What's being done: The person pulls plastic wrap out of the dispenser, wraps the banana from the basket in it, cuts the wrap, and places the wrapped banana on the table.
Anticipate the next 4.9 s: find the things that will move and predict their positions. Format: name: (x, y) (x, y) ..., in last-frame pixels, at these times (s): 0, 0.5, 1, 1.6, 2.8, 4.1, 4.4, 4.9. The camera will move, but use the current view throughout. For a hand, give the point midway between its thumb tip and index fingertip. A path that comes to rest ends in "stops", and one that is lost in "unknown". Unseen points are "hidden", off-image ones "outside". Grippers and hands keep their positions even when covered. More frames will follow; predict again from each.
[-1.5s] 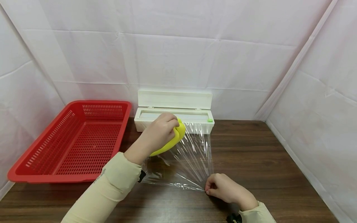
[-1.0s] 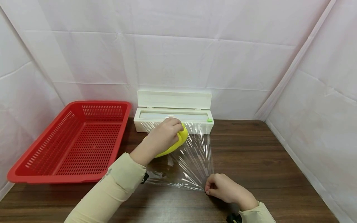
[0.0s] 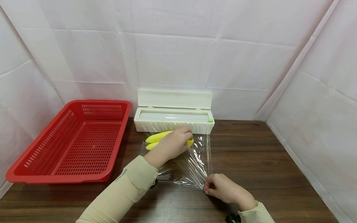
yellow banana bunch: (170, 141) (172, 142) (175, 143) (176, 142) (177, 142) stops
clear plastic wrap sheet: (177, 159) (179, 162) (179, 162) (181, 164) hidden (188, 163) (187, 162) (183, 161)
left hand: (193, 141) (198, 144) (202, 146) (204, 141) (206, 143) (196, 153) (195, 154) (191, 156)

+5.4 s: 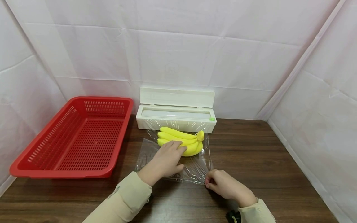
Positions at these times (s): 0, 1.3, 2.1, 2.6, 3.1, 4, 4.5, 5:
clear plastic wrap sheet: (183, 160) (178, 159) (177, 159) (177, 159) (176, 159) (177, 158) stops
left hand: (189, 154) (179, 158) (167, 166) (159, 170) (153, 174) (151, 173) (152, 171) (153, 165)

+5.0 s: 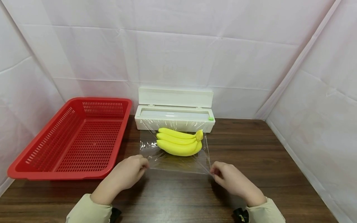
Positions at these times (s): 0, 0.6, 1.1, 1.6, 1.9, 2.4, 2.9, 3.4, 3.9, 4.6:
clear plastic wrap sheet: (176, 155) (177, 151) (177, 147) (177, 144) stops
left hand: (152, 166) (151, 159) (154, 153) (156, 148) (157, 145) (158, 144) (160, 143) (161, 145) (160, 143) (163, 142)
right hand: (216, 172) (219, 166) (217, 157) (215, 153) (214, 151) (213, 148) (211, 148) (211, 148) (212, 147) (211, 144)

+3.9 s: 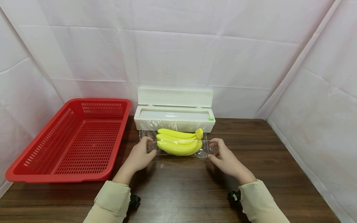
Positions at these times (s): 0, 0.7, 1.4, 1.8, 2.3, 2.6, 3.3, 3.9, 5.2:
yellow banana bunch: (180, 142) (180, 142) (180, 142) (180, 142) (179, 142) (180, 142) (179, 140) (179, 139) (181, 133)
clear plastic wrap sheet: (177, 142) (177, 142) (177, 142) (177, 142) (177, 141) (177, 141) (176, 139) (176, 138) (174, 131)
left hand: (160, 144) (163, 142) (172, 147) (180, 151) (181, 150) (180, 147) (180, 145) (179, 144) (182, 135)
right hand: (213, 147) (212, 144) (203, 147) (195, 150) (188, 152) (188, 151) (187, 149) (187, 147) (190, 139)

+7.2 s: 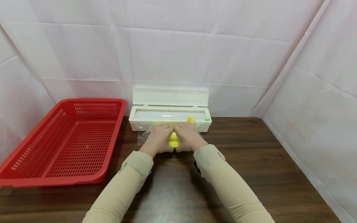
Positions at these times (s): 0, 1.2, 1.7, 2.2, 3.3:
yellow banana bunch: (174, 135) (176, 139) (176, 139) (176, 140) (176, 143)
clear plastic wrap sheet: (171, 133) (172, 136) (172, 137) (172, 138) (172, 140)

